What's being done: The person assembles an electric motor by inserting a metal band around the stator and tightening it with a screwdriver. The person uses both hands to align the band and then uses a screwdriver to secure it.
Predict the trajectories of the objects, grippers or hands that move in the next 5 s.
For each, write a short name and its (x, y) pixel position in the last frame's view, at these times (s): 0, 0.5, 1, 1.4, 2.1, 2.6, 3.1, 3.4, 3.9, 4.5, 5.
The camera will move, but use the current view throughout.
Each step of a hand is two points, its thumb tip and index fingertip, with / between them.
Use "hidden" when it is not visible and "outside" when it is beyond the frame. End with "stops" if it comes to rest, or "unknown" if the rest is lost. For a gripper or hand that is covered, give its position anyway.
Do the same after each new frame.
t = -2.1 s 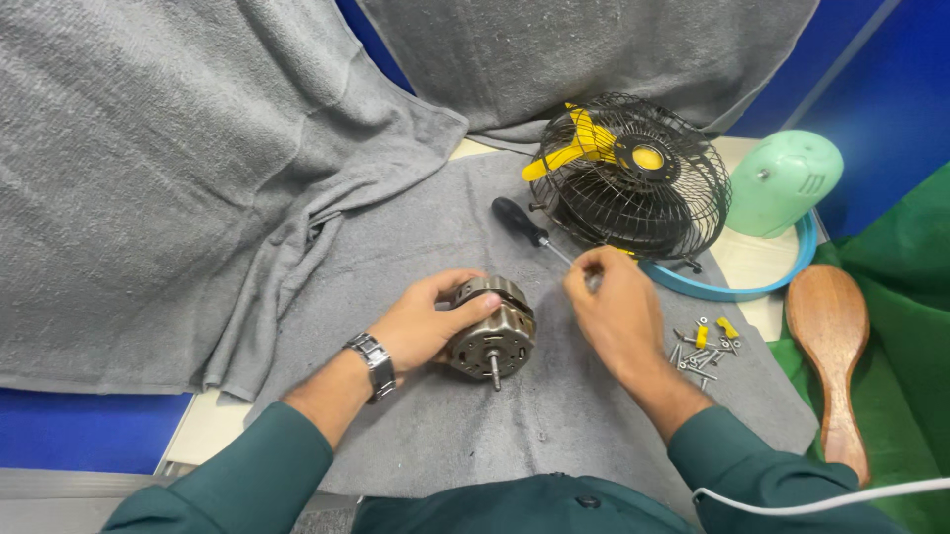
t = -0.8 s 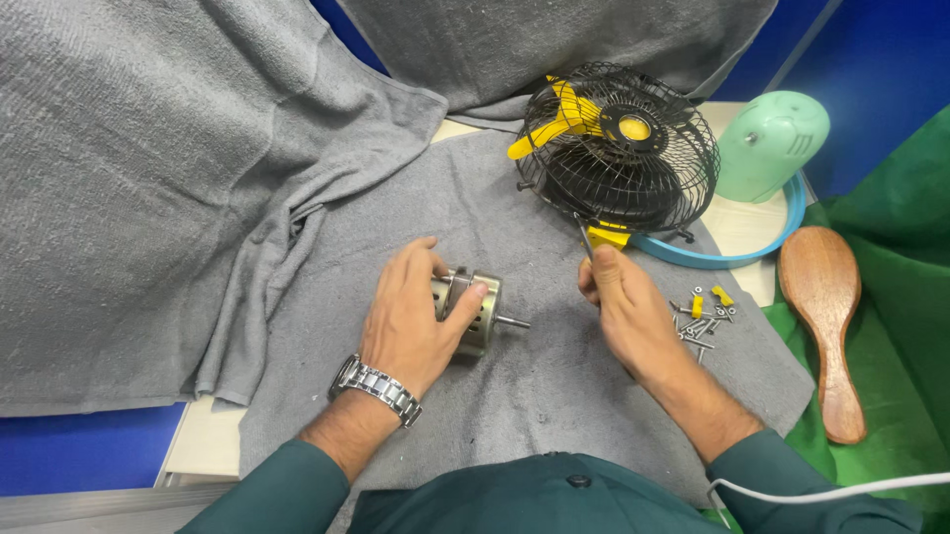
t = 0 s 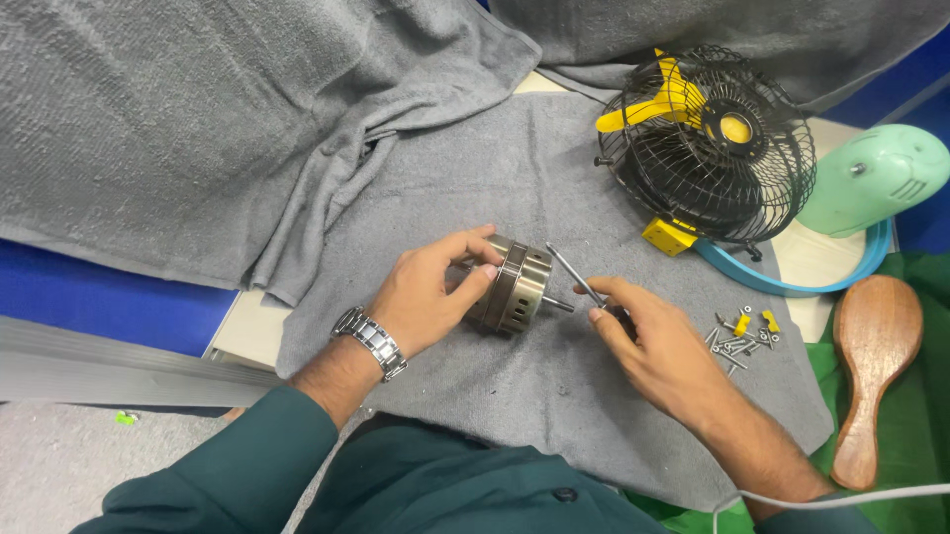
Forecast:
black-handled screwdriver: (600, 300) (593, 319) (607, 323) (608, 320) stops
right hand: (597, 321)/(591, 293) (594, 352)/(584, 310) (612, 349)/(621, 315) (614, 345)/(616, 311) (614, 340)/(614, 307) stops

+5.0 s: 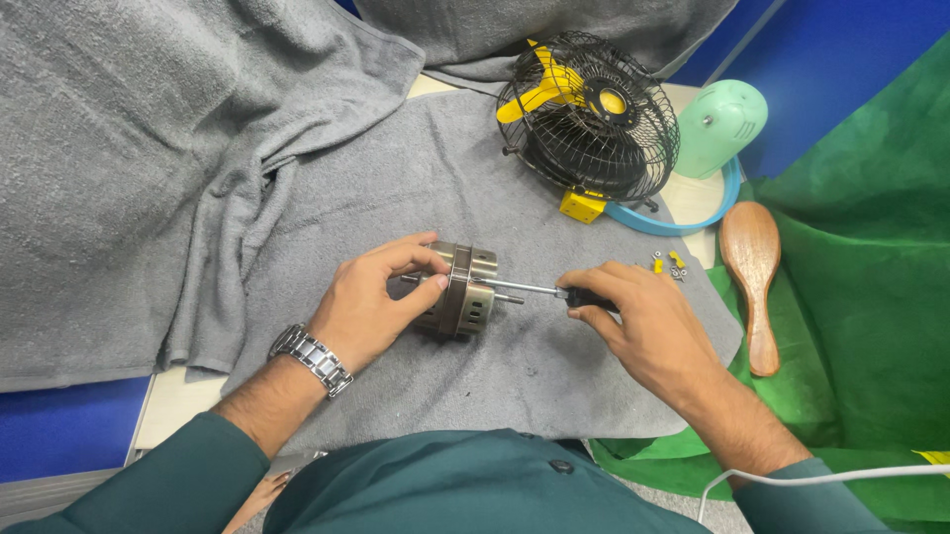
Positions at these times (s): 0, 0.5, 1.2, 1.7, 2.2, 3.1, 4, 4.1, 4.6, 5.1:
right hand: (572, 316)/(564, 286) (571, 313)/(571, 272) (580, 324)/(579, 291) (567, 326)/(581, 303) (575, 329)/(580, 299) (571, 329)/(580, 303) (577, 325)/(577, 291) (579, 327)/(578, 293) (571, 330)/(570, 304) (577, 330)/(578, 298)

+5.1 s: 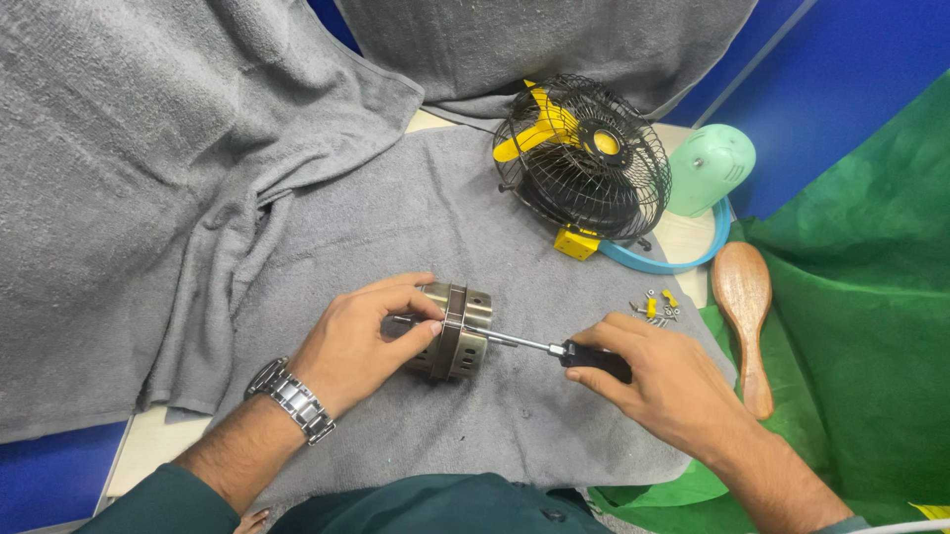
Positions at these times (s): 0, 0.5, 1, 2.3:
right hand: (573, 377)/(573, 343) (578, 373)/(587, 348) (569, 361)/(574, 350) (573, 355)/(583, 342)

